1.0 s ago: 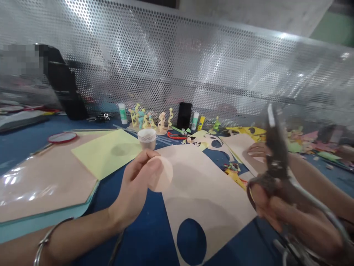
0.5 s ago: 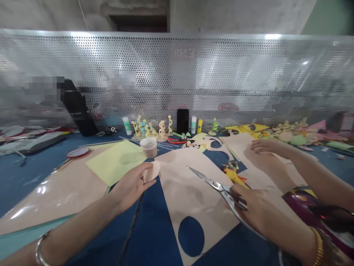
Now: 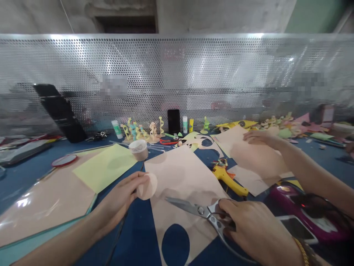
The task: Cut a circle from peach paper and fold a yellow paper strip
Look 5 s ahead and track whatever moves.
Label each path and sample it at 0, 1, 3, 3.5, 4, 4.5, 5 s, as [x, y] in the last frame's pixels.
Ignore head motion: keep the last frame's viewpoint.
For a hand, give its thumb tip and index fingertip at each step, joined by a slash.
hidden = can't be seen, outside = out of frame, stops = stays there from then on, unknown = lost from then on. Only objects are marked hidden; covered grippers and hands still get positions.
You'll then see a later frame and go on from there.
small peach paper circle: [147, 185] hidden [164, 186] [152, 182] [174, 178] [175, 210] [176, 208]
large silver scissors: [207, 212] [217, 199] [189, 154] stops
peach sheet with a round hole: [183, 199] [154, 217] [154, 225] [148, 220] [165, 212] stops
left hand: [149, 175]/[148, 184] [145, 229]/[156, 208] [165, 176]/[168, 179] [152, 172]/[150, 180] [171, 175]/[172, 176] [171, 224]/[178, 190] [170, 201]/[172, 206]
right hand: [231, 225]/[223, 221] [238, 211]/[234, 207] [273, 80]/[228, 94] [187, 249]/[174, 246] [188, 184]/[184, 176] [188, 201]/[188, 206] [185, 206]/[195, 214]

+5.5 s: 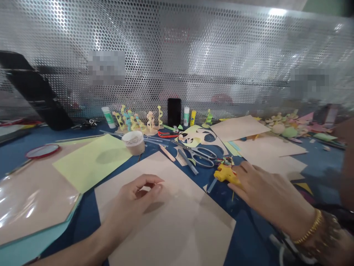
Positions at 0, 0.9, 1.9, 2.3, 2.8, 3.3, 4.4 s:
small peach paper circle: [162, 191] [161, 191] [175, 206] stops
yellow glue gun: [227, 175] [236, 183] [235, 179] [235, 178] [240, 178] [241, 184] [229, 182]
left hand: [162, 183]/[161, 186] [159, 183]/[158, 184] [165, 221]/[178, 223] [211, 159]/[211, 156] [210, 145]/[207, 143] [218, 143]/[214, 141] [167, 215]/[176, 196]
right hand: [231, 184]/[234, 178] [246, 190]/[240, 182] [247, 184]/[238, 175] [248, 184]/[240, 175] [254, 185]/[245, 177] [256, 191]/[246, 181] [229, 184]/[221, 174]

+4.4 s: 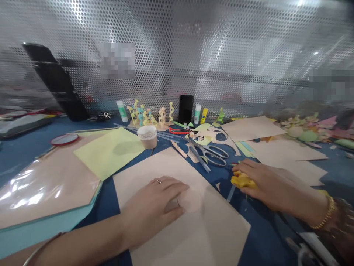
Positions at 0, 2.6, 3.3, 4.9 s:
yellow glue gun: [243, 181] [251, 185] stops
yellow paper sheet: [109, 151] hidden [187, 185] [182, 182]
right hand: [242, 183]/[234, 172] [251, 212]/[246, 213] [219, 223]/[214, 219] [225, 215]/[213, 216]

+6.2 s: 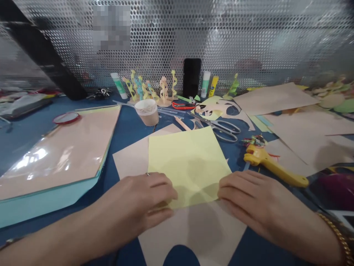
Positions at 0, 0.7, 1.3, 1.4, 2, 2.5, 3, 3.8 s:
right hand: [223, 201]/[219, 203] [218, 191]/[222, 198] [216, 188]/[223, 195] [216, 189]/[225, 197] [218, 191]/[226, 200] [219, 191]/[230, 200] [219, 191]/[229, 198] [218, 194]/[228, 199]

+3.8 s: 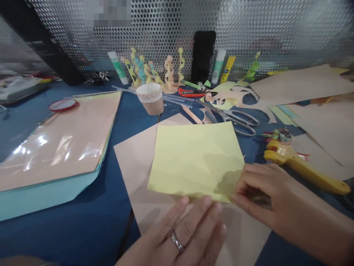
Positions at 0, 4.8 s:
left hand: [201, 249]/[221, 227] [206, 224]/[220, 207]
right hand: [232, 195]/[245, 202] [282, 237]/[243, 222]

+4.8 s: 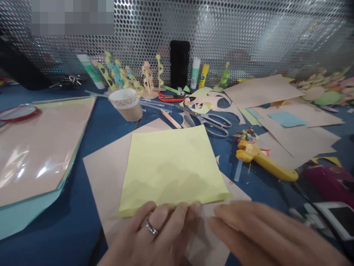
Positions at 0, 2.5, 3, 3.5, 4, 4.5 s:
yellow paper sheet: [171, 168] [173, 170] [169, 172] [165, 182] [165, 118] [153, 90]
left hand: [183, 231]/[197, 210] outside/[190, 220] [98, 211]/[117, 187] [46, 205]/[144, 212] [184, 146]/[190, 146] [179, 148]/[174, 126]
right hand: [243, 231]/[214, 223] [224, 233]/[196, 214] [201, 212]/[191, 206] [245, 238]/[217, 209] [229, 127]/[228, 125] [200, 104]/[196, 109]

